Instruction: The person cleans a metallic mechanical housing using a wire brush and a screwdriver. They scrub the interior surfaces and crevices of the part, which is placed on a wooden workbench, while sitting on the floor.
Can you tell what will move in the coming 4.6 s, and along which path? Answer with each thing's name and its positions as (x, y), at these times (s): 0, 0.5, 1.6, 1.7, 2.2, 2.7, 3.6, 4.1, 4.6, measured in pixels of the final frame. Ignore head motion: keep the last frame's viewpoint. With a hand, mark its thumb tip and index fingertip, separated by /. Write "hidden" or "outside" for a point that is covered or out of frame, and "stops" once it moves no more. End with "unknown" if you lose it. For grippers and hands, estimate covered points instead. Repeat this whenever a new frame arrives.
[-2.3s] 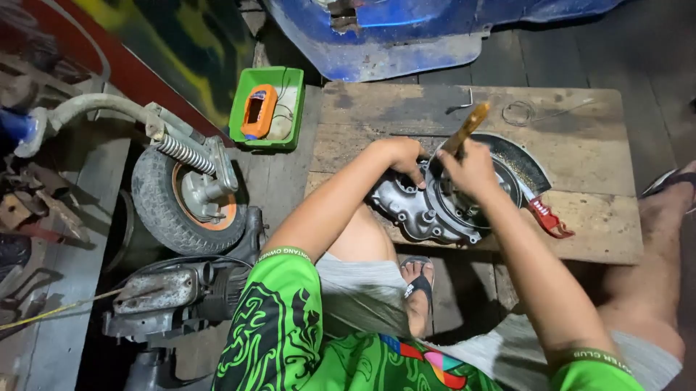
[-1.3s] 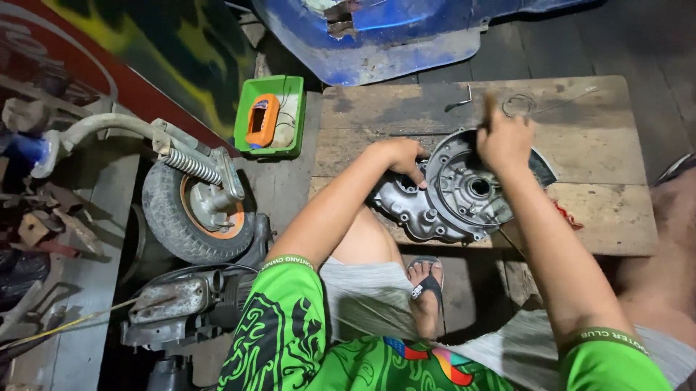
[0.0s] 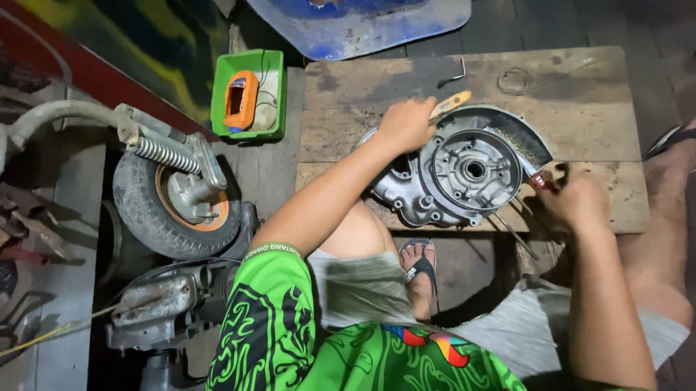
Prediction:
paintbrush with yellow wooden handle: (437, 110) (428, 114) (425, 125) (425, 124) (426, 125) (425, 124) (425, 124) (425, 124) (434, 125)
wire brush with red handle: (534, 174) (538, 172) (488, 152) (500, 166) (511, 169) (509, 174) (505, 168) (508, 167) (465, 182)
left hand: (432, 126)/(432, 107) (428, 141)/(422, 123) (423, 136)/(418, 128) (425, 138)/(419, 130) (426, 137)/(419, 136) (424, 139)/(420, 131) (426, 136)/(418, 134) (424, 136)/(419, 130) (417, 137)/(420, 136)
right hand: (539, 189)/(566, 179) (552, 180)/(556, 160) (513, 174)/(494, 146) (536, 197)/(505, 154) (532, 178)/(507, 156) (515, 194)/(502, 168) (526, 193)/(500, 156) (523, 193)/(506, 153) (504, 186)/(490, 157)

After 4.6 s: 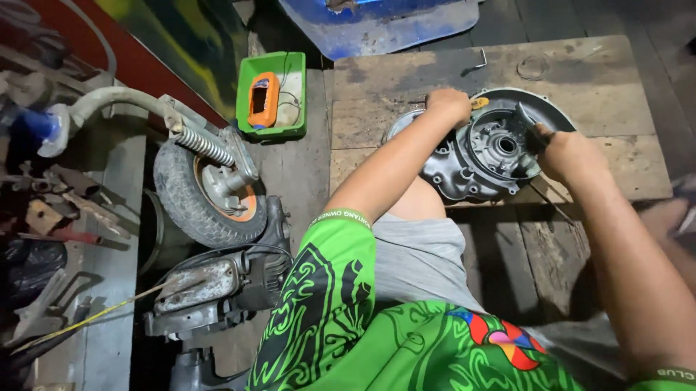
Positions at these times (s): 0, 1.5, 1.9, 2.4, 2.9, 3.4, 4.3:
silver metal engine housing: (489, 148) (492, 144) (492, 148) (479, 152) (473, 157) stops
paintbrush with yellow wooden handle: (471, 105) (435, 105) (442, 113) (452, 82) (464, 110) stops
wire brush with red handle: (534, 128) (560, 113) (560, 104) (556, 133) (526, 131) (521, 120) (545, 139)
left hand: (455, 117)/(456, 118) (444, 121)/(423, 113) (435, 126)/(425, 122) (442, 92)/(437, 89) (448, 110)/(448, 116) stops
right hand: (551, 148)/(533, 126) (555, 145)/(556, 96) (558, 128)/(565, 89) (556, 151)/(556, 117) (549, 136)/(530, 121) (552, 133)/(525, 109) (578, 139)/(549, 133)

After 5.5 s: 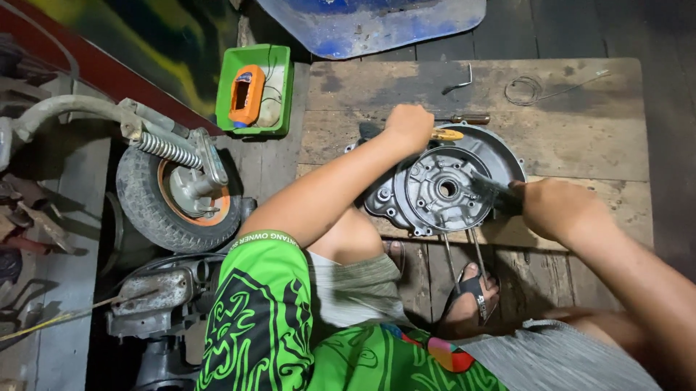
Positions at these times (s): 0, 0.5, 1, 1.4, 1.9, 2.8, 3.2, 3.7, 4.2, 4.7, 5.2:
wire brush with red handle: (503, 192) (481, 164) (494, 175) (490, 173) (499, 171) (498, 185) (497, 175) (496, 168) (493, 179) (495, 182) (506, 195)
right hand: (526, 196)/(534, 209) (517, 181)/(484, 153) (516, 189)/(504, 174) (510, 191)/(506, 173) (517, 191)/(505, 163) (521, 190)/(514, 193) (519, 190)/(502, 181) (517, 186)/(498, 169) (510, 193)/(496, 183) (516, 192)/(503, 178) (524, 199)/(526, 209)

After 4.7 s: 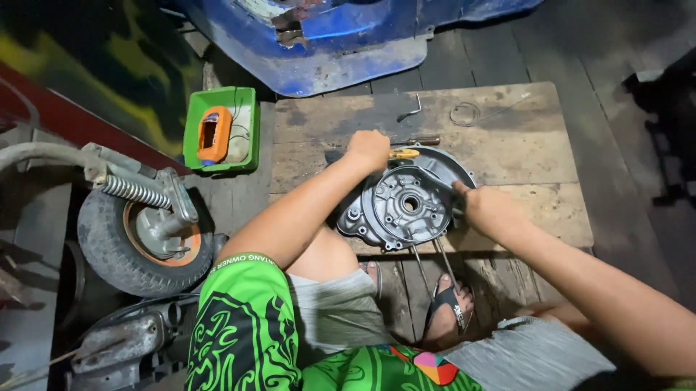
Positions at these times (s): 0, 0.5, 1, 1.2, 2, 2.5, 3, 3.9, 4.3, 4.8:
wire brush with red handle: (451, 192) (462, 203) (452, 198) (456, 196) (454, 201) (452, 195) (474, 195) (463, 196) (466, 200) (445, 181)
right hand: (470, 199)/(458, 188) (478, 205)/(482, 214) (464, 200)/(470, 212) (465, 197)/(478, 209) (468, 197)/(473, 207) (472, 202)/(474, 213) (497, 205)/(484, 188) (487, 200)/(473, 189) (486, 208)/(481, 197) (470, 199)/(453, 183)

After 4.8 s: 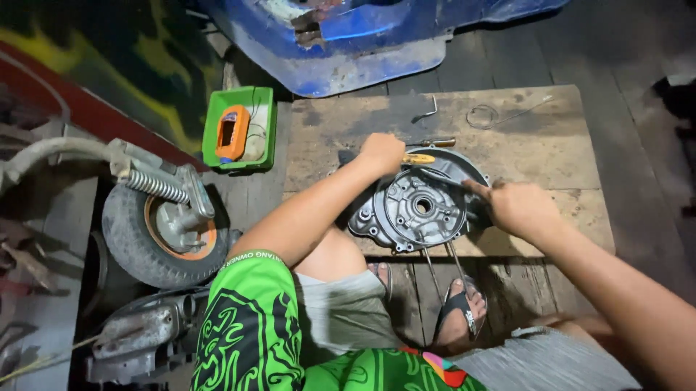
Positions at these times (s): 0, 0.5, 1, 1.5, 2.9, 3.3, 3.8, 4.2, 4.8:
wire brush with red handle: (461, 185) (457, 178) (467, 176) (456, 173) (467, 175) (469, 191) (481, 202) (483, 204) (452, 202)
right hand: (487, 204)/(469, 187) (484, 191)/(485, 178) (484, 180)/(497, 178) (467, 178)/(486, 171) (485, 181)/(501, 180) (499, 197)/(481, 191) (500, 208)/(505, 221) (510, 214)/(515, 215) (466, 210)/(470, 191)

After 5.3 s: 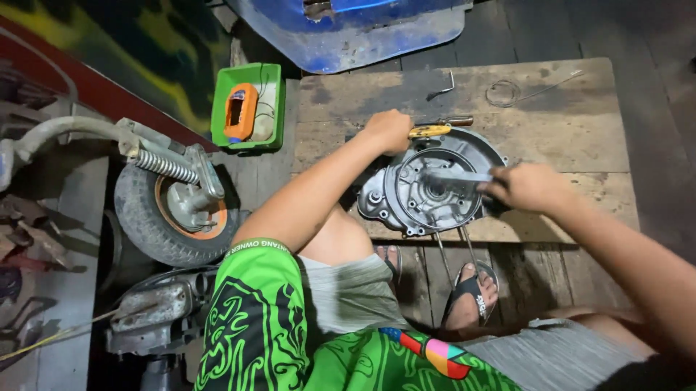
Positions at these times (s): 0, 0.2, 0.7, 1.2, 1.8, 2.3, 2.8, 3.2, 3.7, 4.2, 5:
wire brush with red handle: (468, 178) (457, 196) (459, 186) (458, 190) (468, 180) (480, 164) (459, 185) (448, 192) (475, 158) (452, 193) (466, 168)
right hand: (482, 191)/(487, 183) (475, 208)/(481, 205) (477, 197)/(481, 191) (474, 199)/(479, 190) (485, 195)/(490, 186) (488, 179)/(494, 174) (477, 198)/(479, 191) (465, 203)/(470, 196) (485, 172)/(493, 167) (467, 199)/(473, 194) (480, 183)/(489, 177)

